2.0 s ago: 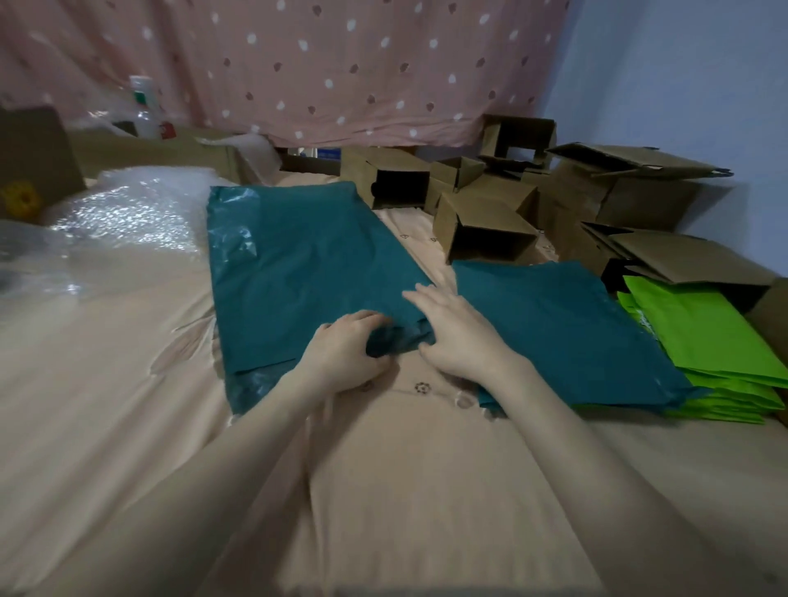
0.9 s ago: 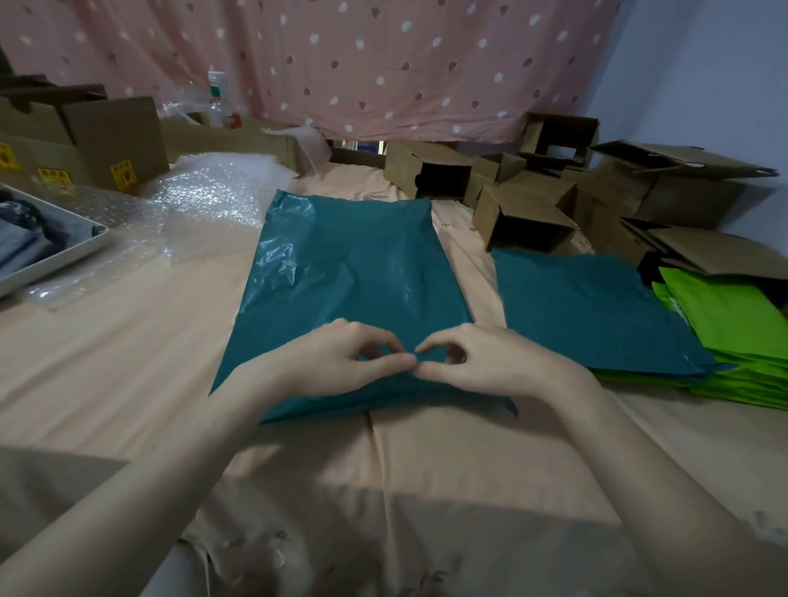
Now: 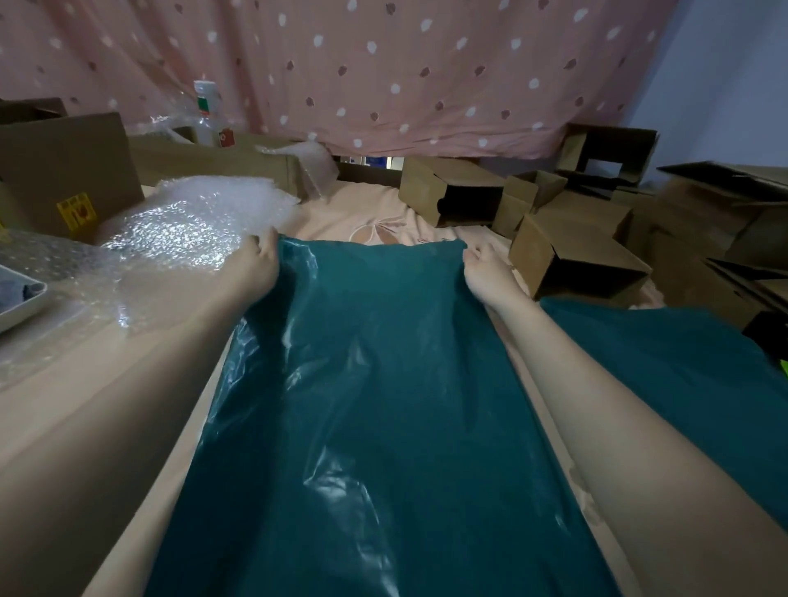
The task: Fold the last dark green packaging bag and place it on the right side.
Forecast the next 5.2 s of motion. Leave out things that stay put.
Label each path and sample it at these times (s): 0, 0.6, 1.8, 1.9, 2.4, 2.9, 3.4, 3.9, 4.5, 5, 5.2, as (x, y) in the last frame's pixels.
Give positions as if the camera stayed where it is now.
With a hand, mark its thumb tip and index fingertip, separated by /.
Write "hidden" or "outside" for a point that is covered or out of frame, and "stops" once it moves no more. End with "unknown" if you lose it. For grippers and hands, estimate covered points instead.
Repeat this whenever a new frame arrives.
dark green packaging bag: (376, 406) (380, 401) (388, 398) (390, 399) (387, 411) (386, 405) (389, 410) (387, 425) (392, 384) (381, 378) (380, 392)
left hand: (275, 228)/(262, 243) (263, 230)/(262, 236) (388, 311)/(344, 240) (389, 324)/(345, 239) (366, 353)/(349, 299) (356, 397)/(323, 348) (332, 399)/(319, 345) (192, 471)/(257, 438) (206, 409)/(199, 467) (169, 362)/(167, 423) (181, 360)/(168, 428)
right hand: (469, 250)/(473, 245) (490, 245)/(482, 250) (393, 318)/(448, 242) (393, 322)/(449, 241) (408, 367)/(431, 315) (427, 397)/(446, 361) (469, 398)/(476, 365) (576, 485)/(520, 421) (622, 474)/(551, 437) (585, 477)/(562, 417) (579, 455)/(568, 404)

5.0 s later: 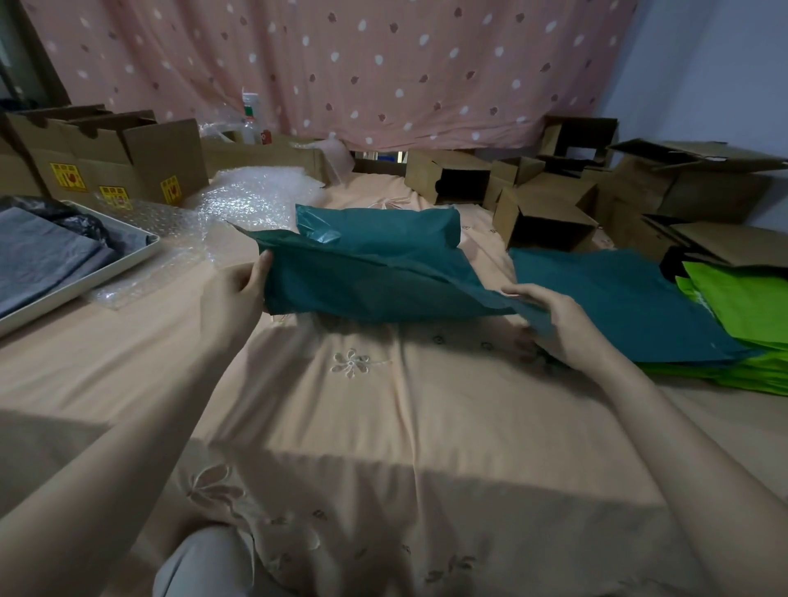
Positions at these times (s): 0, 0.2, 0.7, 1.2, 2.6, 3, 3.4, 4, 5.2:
dark green packaging bag: (384, 265) (383, 268) (389, 267) (387, 274) (383, 268) (388, 263) (405, 243) (415, 305) (427, 309)
left hand: (266, 249)/(258, 296) (270, 252)/(260, 297) (270, 216)/(280, 237) (263, 236)/(280, 240) (299, 211)/(302, 219) (302, 204)/(299, 203) (302, 185)/(300, 181) (304, 229)/(306, 228) (386, 261)/(380, 257)
right hand: (512, 328)/(498, 292) (496, 296)/(492, 272) (514, 230)/(495, 232) (503, 249)/(492, 267) (464, 212)/(466, 214) (467, 212)/(472, 207) (508, 185)/(507, 194) (513, 243)/(512, 244) (393, 295)/(383, 270)

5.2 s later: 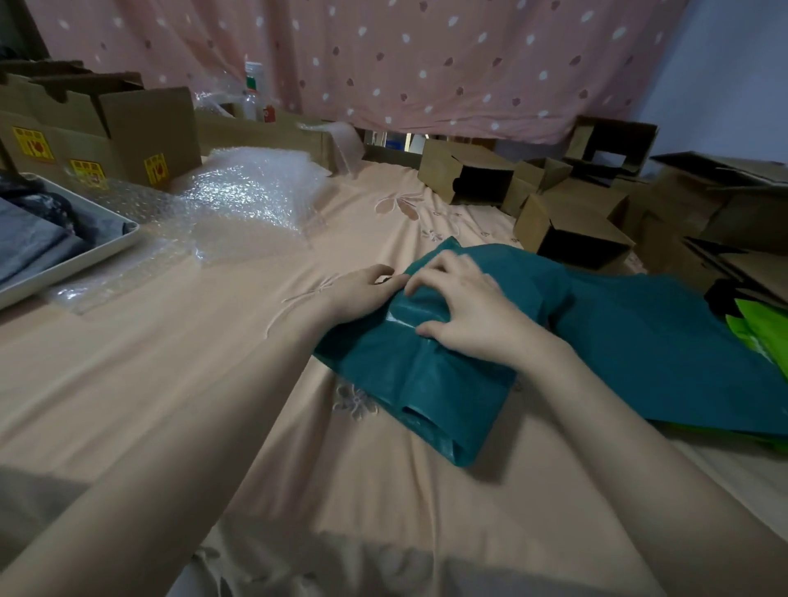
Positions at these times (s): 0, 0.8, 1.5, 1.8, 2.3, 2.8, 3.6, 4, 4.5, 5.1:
dark green packaging bag: (449, 338) (433, 279) (447, 287) (448, 291) (447, 291) (444, 285) (439, 286) (441, 287) (427, 278) (432, 281)
left hand: (404, 276)/(395, 269) (422, 323)/(438, 298) (389, 359)/(382, 358) (356, 385)/(354, 384) (376, 393)/(366, 382) (397, 388)/(385, 382) (452, 364)/(440, 349) (446, 364)/(440, 351) (441, 347)/(425, 337) (500, 375)/(495, 349)
right hand: (414, 323)/(403, 292) (461, 276)/(454, 243) (421, 374)/(400, 348) (417, 383)/(411, 388) (386, 393)/(373, 377) (443, 375)/(434, 343) (456, 374)/(450, 350) (469, 365)/(467, 351) (498, 365)/(503, 340) (497, 375)/(497, 356)

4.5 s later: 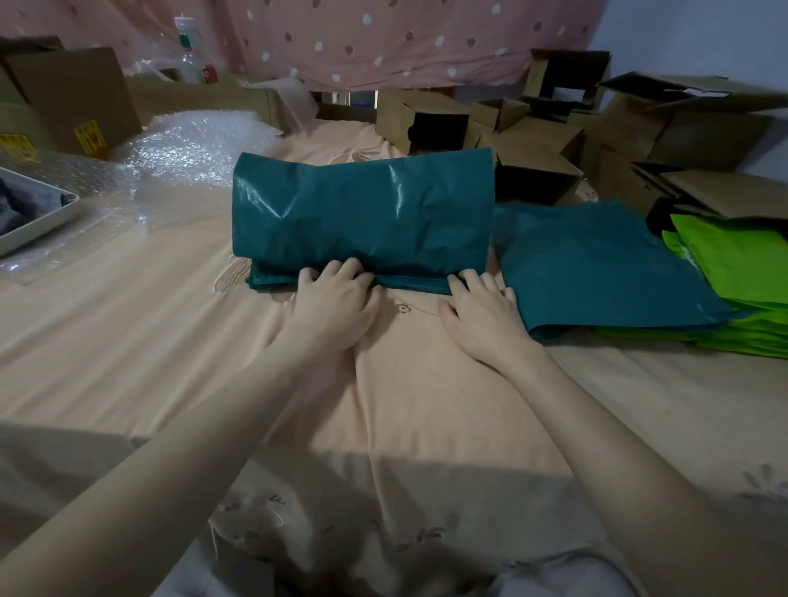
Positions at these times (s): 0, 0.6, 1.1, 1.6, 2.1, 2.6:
dark green packaging bag: (366, 219) (370, 221) (372, 222) (367, 211) (353, 246) (406, 261)
left hand: (381, 282)/(373, 279) (436, 302)/(441, 283) (390, 295)/(392, 273) (344, 226)/(346, 238) (307, 258)/(309, 228) (327, 260)/(324, 204)
right hand: (442, 297)/(449, 275) (440, 306)/(443, 291) (451, 298)/(457, 295) (401, 271)/(410, 270) (405, 219)/(406, 209) (430, 188)/(444, 196)

